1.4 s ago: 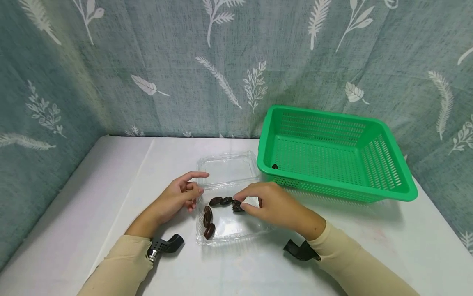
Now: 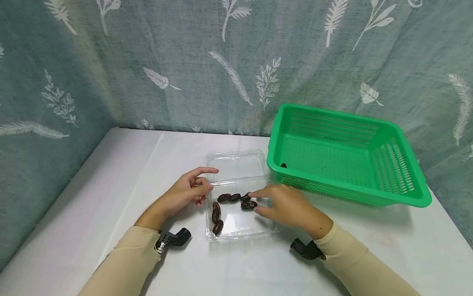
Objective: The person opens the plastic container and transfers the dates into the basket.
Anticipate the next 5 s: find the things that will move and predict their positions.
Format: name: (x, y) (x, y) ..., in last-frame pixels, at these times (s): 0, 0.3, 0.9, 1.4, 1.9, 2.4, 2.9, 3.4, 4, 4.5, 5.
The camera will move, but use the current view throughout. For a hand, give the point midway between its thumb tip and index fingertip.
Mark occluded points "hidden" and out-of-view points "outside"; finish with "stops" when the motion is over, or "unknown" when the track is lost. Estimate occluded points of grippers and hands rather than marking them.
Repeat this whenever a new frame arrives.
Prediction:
dark brown date: (249, 206) (248, 205) (248, 205) (249, 205) (249, 205) (254, 199) (260, 193) (280, 162) (292, 157) (288, 166) hidden
right hand: (246, 202) (246, 201) (246, 204) (245, 207) (246, 205) (249, 198) (260, 193) (280, 165) (289, 159) (284, 165) (283, 168)

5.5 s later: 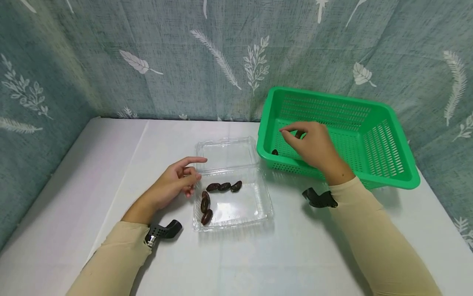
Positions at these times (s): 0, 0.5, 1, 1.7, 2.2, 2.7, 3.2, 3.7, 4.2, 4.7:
dark brown date: (236, 187) (236, 187) (236, 187) (235, 188) (237, 189) (238, 187) (236, 190) (234, 190) (247, 163) (274, 133)
right hand: (275, 134) (245, 160) (225, 178) (227, 183) (230, 184) (231, 188) (229, 190) (227, 189) (242, 164) (267, 136)

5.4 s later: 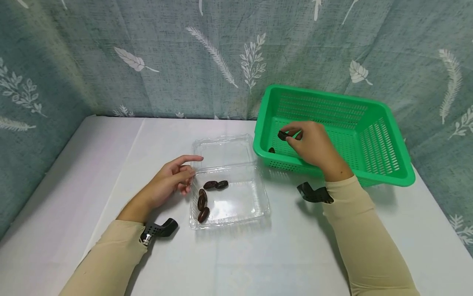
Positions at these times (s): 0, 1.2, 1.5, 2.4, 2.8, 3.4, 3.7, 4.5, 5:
dark brown date: (284, 136) (284, 153) (287, 154) hidden hidden hidden hidden hidden hidden
right hand: (277, 135) (274, 152) (275, 149) (241, 147) (214, 176) (200, 195) (197, 198) (200, 203) (201, 208)

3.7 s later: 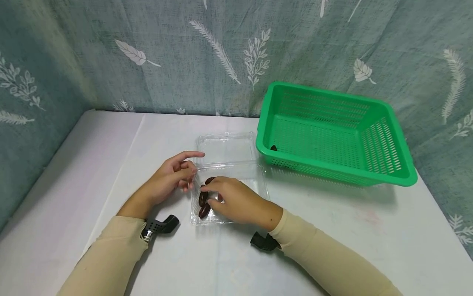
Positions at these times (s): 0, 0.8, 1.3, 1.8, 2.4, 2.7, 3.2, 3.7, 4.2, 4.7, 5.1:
long dark brown date: (203, 199) (204, 203) (204, 205) (205, 207) (207, 198) (211, 190) (234, 161) (259, 137) (283, 125) (278, 144) (280, 150)
left hand: (195, 163) (194, 163) (194, 164) (195, 162) (192, 166) (192, 171) stops
right hand: (199, 195) (201, 201) (203, 205) (202, 205) (204, 200) (207, 192) (229, 164) (253, 141) (276, 128) (273, 144) (271, 151)

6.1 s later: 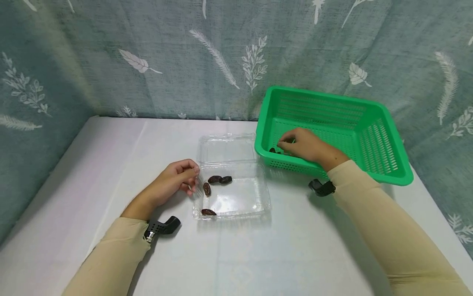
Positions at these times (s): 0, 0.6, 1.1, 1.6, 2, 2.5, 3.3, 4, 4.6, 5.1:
reddish brown date: (208, 212) (208, 212) (208, 212) (208, 212) (208, 212) (208, 212) (215, 213) (223, 211) (223, 204) (231, 187)
right hand: (271, 144) (261, 135) (225, 168) (204, 197) (202, 204) (201, 207) (207, 210) (218, 212) (217, 203) (224, 186)

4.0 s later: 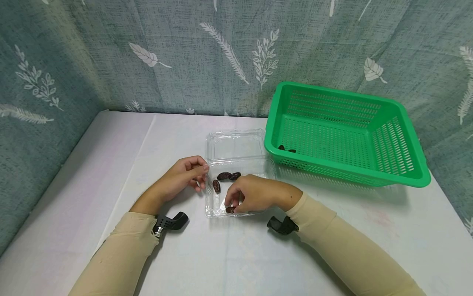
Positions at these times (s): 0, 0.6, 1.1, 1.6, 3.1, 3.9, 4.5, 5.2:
reddish brown date: (231, 209) (232, 201) (240, 185) (260, 153) (291, 126) (281, 145) (283, 149) hidden
right hand: (226, 209) (226, 200) (233, 183) (255, 151) (283, 126) (274, 143) (275, 147) (270, 131)

